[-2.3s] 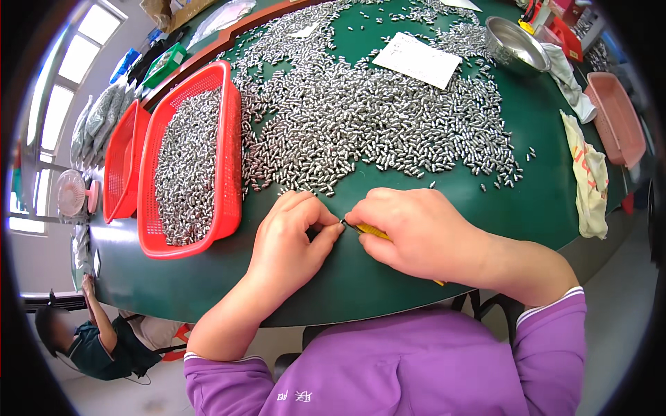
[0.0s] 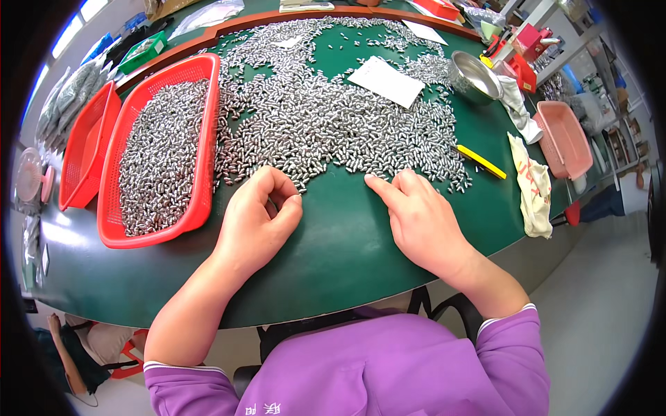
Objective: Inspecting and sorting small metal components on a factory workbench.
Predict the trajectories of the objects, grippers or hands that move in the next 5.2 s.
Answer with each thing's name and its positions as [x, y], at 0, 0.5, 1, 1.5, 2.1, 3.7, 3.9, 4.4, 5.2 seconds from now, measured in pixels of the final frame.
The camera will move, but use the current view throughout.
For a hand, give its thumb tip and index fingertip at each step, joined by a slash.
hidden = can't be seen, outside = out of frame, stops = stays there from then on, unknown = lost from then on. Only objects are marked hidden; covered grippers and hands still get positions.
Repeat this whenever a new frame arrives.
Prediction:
right hand: [395, 205]/[371, 179] [400, 244]/[372, 222] [398, 219]/[369, 198] [394, 207]/[363, 185] [388, 222]/[365, 194] [572, 224]/[570, 221] [474, 165]/[474, 158] [318, 177]/[325, 170] [304, 222]/[311, 207]

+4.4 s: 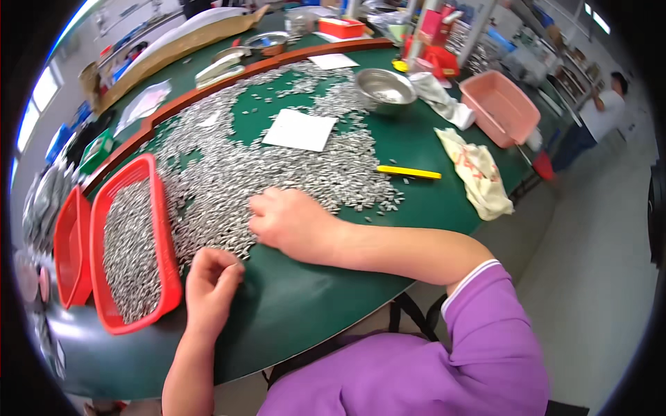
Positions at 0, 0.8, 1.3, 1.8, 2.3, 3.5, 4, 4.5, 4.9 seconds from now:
yellow utility knife: [408, 172] [408, 172] [408, 172] [408, 172] [409, 169] [294, 287] [297, 281] [311, 222] [353, 171]
small silver metal component: hidden hidden [260, 280] [255, 264] [262, 274] [266, 277] [266, 278] [265, 271] hidden
left hand: [237, 267]/[230, 266] [246, 279]/[244, 273] [261, 285]/[257, 281] [256, 271]/[255, 265] [257, 281]/[254, 273] [261, 285]/[253, 285] [262, 284]/[254, 284] [259, 276]/[254, 275] [237, 264]/[239, 264]
right hand: [262, 238]/[266, 231] [253, 283]/[255, 270] [268, 278]/[269, 269] [344, 124]/[328, 85] [407, 175]/[406, 159] [292, 289]/[281, 275] [292, 284]/[277, 274] [309, 222]/[298, 210] [265, 245]/[250, 236]

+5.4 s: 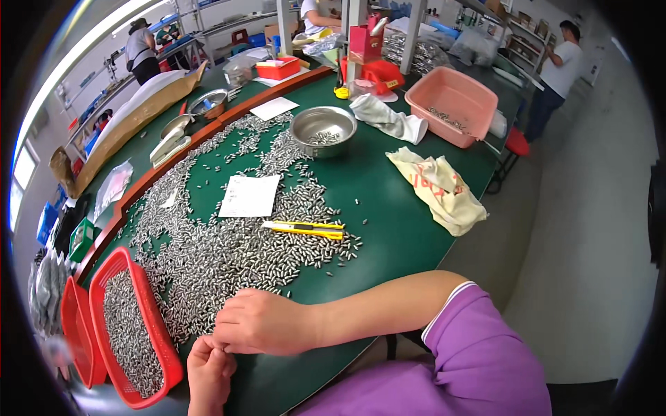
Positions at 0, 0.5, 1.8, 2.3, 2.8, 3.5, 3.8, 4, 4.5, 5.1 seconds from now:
small silver metal component: hidden hidden [220, 336] [228, 338] [236, 339] [226, 339] [212, 342] [218, 342] [215, 343] [222, 342]
left hand: [215, 345]/[220, 347] [219, 349]/[222, 349] [216, 336]/[223, 335] [229, 339]/[242, 339] [220, 339]/[237, 342] [222, 339]/[234, 337] [207, 338]/[216, 342] [214, 341]/[221, 345] [213, 343]/[218, 344] [232, 343]/[239, 338]
right hand: [228, 349]/[226, 340] [227, 352]/[226, 344] [252, 317]/[243, 313] [244, 340]/[234, 336] [243, 336]/[237, 332] [240, 326]/[229, 321] [247, 345]/[235, 344] [246, 345]/[234, 343] [247, 343]/[239, 338] [244, 338]/[232, 335]

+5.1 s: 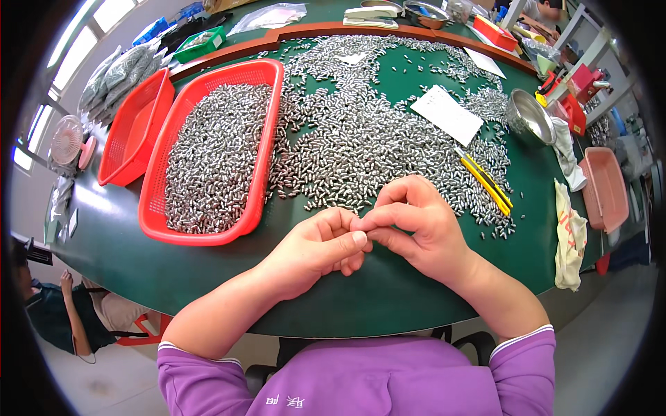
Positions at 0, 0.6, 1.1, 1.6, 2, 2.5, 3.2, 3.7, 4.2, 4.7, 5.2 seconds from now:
left hand: [358, 231]/[362, 231] [345, 220]/[362, 221] [355, 231]/[363, 228] [357, 230]/[364, 230] [351, 222]/[362, 226] [351, 223]/[360, 225] [343, 220]/[352, 215] [360, 232]/[364, 232] [351, 225]/[359, 226] [345, 218]/[355, 220] [349, 222]/[357, 221]
right hand: [373, 235]/[368, 224] [397, 207]/[404, 201] [378, 223]/[380, 215] [373, 231]/[368, 221] [380, 227]/[373, 216] [385, 213]/[378, 202] [380, 219]/[380, 211] [372, 233]/[364, 220] [379, 215]/[381, 208] [393, 200]/[383, 191] [384, 211]/[379, 200]

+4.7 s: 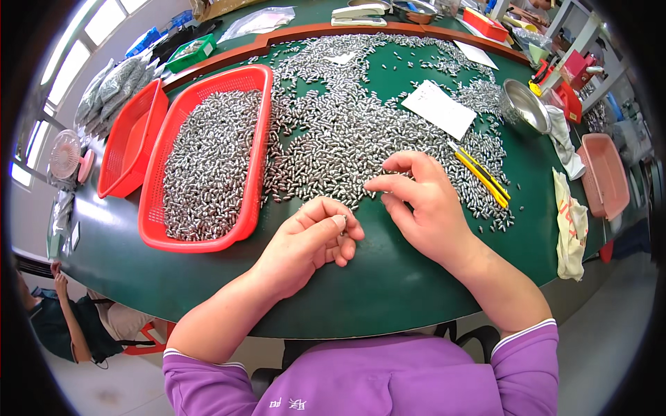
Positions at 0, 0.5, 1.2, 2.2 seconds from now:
yellow utility knife: [480, 174] [480, 174] [480, 174] [451, 184]
small silver metal component: [351, 223] [350, 221] [350, 218] [348, 245]
left hand: [339, 219]/[349, 221] [344, 222]/[351, 221] [343, 220]/[351, 218] [338, 249]/[335, 243]
right hand: [387, 198]/[377, 190] [380, 210]/[373, 199] [379, 216]/[365, 206] [440, 183]/[453, 162]

